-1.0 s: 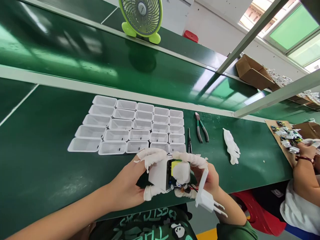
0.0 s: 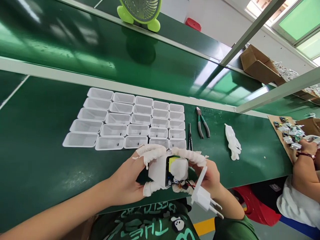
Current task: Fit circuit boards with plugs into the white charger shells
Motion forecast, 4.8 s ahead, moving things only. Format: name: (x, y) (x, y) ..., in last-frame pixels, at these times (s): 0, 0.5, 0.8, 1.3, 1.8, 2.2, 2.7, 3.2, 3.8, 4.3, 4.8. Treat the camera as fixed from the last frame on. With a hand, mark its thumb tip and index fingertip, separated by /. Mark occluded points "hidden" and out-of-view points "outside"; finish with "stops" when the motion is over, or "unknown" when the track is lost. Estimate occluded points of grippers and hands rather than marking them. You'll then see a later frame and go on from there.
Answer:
white charger shell: (158, 171) (160, 183) (164, 198) (171, 186) (172, 185) (171, 187) (163, 183) (176, 180) (180, 184) (180, 184) (190, 203)
circuit board with white plug: (184, 176) (176, 197) (178, 223) (165, 185) (166, 182) (170, 182) (164, 177) (169, 172) (174, 178) (174, 178) (201, 178)
left hand: (157, 175)/(166, 149) (162, 189)/(173, 159) (163, 218)/(176, 163) (163, 179)/(175, 172) (147, 190)/(163, 189) (157, 180)/(171, 184) (155, 168)/(166, 153) (143, 166)/(156, 159) (145, 175)/(163, 170) (149, 178)/(175, 174) (155, 209)/(174, 200)
right hand: (177, 187)/(178, 154) (172, 210)/(172, 160) (182, 211)/(171, 179) (168, 190)/(173, 171) (170, 188)/(175, 172) (169, 188)/(175, 175) (165, 189)/(163, 178) (173, 189)/(175, 178) (177, 195)/(190, 185) (178, 195)/(193, 184) (202, 208)/(188, 182)

